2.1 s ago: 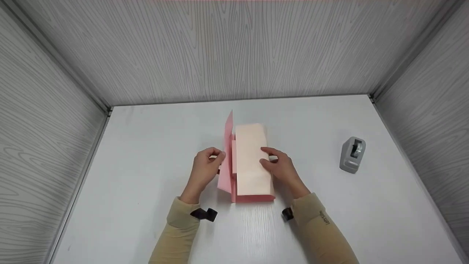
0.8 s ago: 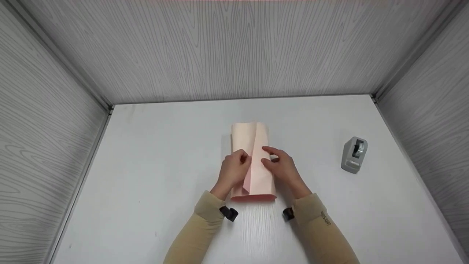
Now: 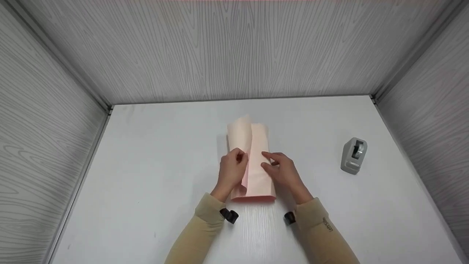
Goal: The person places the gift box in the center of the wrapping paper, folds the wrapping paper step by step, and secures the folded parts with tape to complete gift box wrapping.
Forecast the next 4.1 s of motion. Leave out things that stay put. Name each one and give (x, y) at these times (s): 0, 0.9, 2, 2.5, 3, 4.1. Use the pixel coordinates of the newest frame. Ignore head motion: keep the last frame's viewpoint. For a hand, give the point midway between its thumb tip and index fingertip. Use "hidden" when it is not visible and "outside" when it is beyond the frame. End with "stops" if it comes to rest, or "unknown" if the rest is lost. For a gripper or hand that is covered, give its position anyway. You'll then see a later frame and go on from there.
left hand: (245, 153) (250, 156) (237, 155) (233, 156) (233, 158) (238, 160)

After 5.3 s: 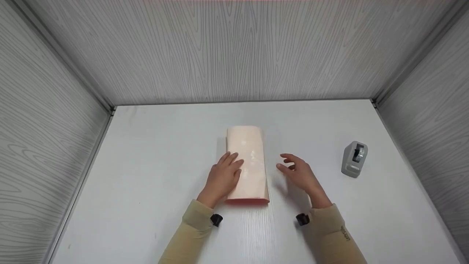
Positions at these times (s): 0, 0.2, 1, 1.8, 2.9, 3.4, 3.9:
right hand: (276, 156) (292, 153) (358, 154) (356, 161) unknown

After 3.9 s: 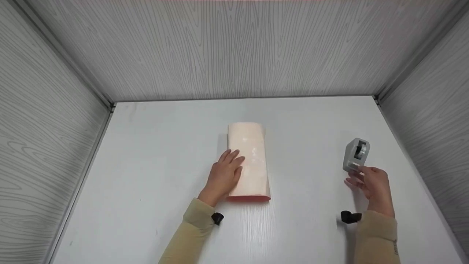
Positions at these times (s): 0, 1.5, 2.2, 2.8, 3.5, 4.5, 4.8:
strip of clear tape: (357, 168) (355, 171) (355, 172) (290, 170) (261, 159) (256, 158) (257, 158)
right hand: (354, 164) (353, 171) (352, 171) (288, 165) (261, 156) (256, 154) (257, 156)

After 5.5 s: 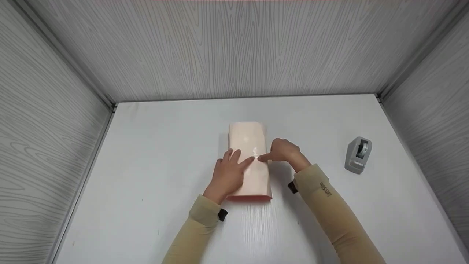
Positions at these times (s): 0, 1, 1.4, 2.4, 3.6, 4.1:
pink wrapping paper: (248, 160) (248, 160) (249, 159) (249, 150) stops
left hand: (244, 159) (242, 162) (236, 164) (237, 153) stops

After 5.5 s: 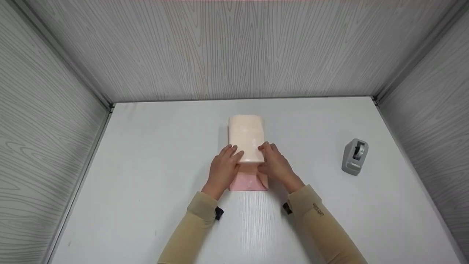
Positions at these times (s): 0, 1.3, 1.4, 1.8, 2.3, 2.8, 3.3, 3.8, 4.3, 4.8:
right hand: (257, 154) (261, 157) (261, 160) (261, 162) (260, 162) (264, 167) (264, 170) (264, 170) (266, 176) (263, 163)

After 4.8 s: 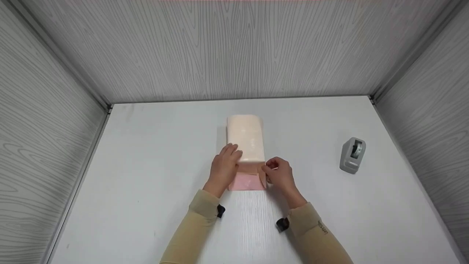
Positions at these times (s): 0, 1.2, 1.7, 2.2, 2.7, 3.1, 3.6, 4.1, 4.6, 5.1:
right hand: (261, 163) (262, 176) (262, 180) (261, 173) (253, 173) (251, 175) (252, 178) (251, 181) (249, 179) (251, 182)

